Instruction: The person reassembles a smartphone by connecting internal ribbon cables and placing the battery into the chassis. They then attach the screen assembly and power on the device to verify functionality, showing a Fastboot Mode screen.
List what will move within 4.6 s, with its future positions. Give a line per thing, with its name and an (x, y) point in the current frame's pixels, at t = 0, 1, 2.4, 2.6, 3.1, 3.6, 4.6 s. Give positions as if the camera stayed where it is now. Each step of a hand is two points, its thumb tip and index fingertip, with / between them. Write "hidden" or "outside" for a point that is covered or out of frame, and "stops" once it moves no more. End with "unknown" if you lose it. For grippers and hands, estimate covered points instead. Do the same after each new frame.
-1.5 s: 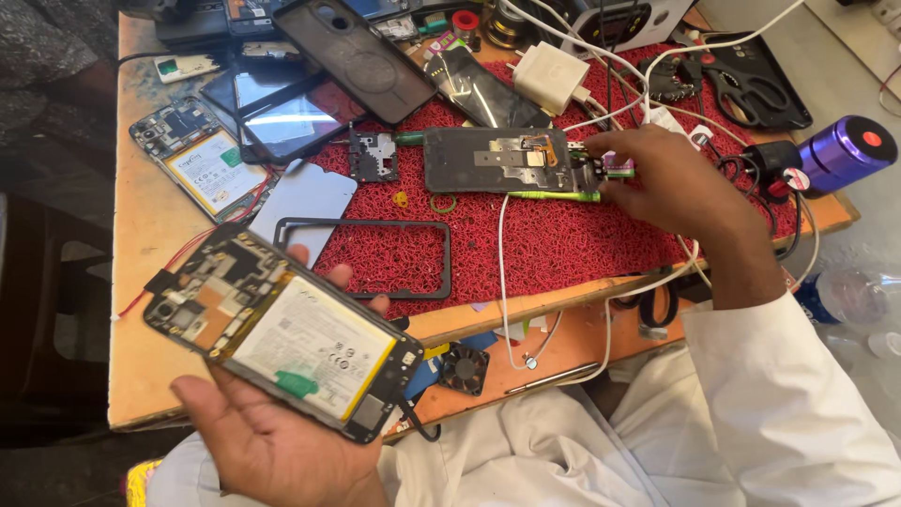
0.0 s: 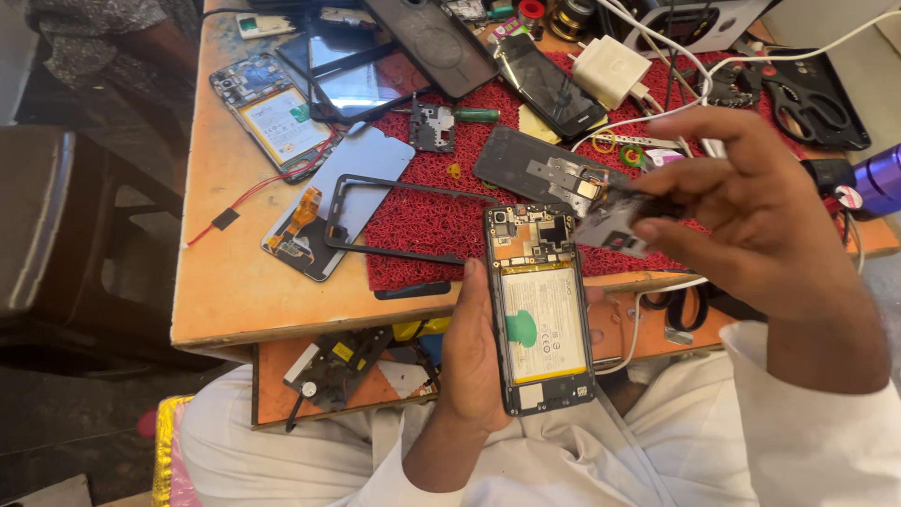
open phone chassis with battery: (539, 310) (552, 324) (569, 347) (572, 352) (583, 362) (575, 367) (595, 362)
silver and black motherboard cover plate: (622, 224) (548, 248) (578, 290) (581, 295) (591, 330) (585, 315) (602, 307)
left hand: (468, 261)/(559, 253) (532, 281)/(548, 246) (559, 295)/(575, 306) (559, 297)/(576, 314) (576, 319)/(585, 320) (563, 295)/(568, 332) (564, 303)/(591, 303)
right hand: (654, 230)/(658, 151) (569, 250)/(548, 209) (620, 284)/(590, 272) (617, 289)/(589, 273) (611, 325)/(591, 306) (627, 341)/(598, 316) (652, 307)/(622, 304)

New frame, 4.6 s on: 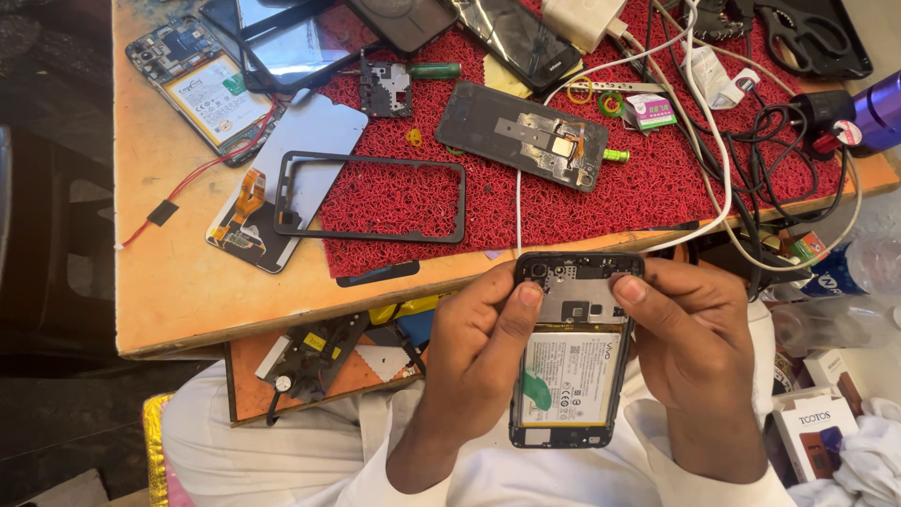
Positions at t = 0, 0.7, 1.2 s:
open phone chassis with battery: (572, 351) (574, 307) (550, 261)
silver and black motherboard cover plate: (577, 290) (523, 271) (498, 247)
dark screen assembly with flex cable: (521, 135) (521, 132) (605, 71)
left hand: (533, 291)/(564, 287) (509, 263)/(512, 275) (481, 244)/(484, 258)
right hand: (632, 285)/(601, 282) (559, 196)/(564, 102) (637, 137)/(647, 27)

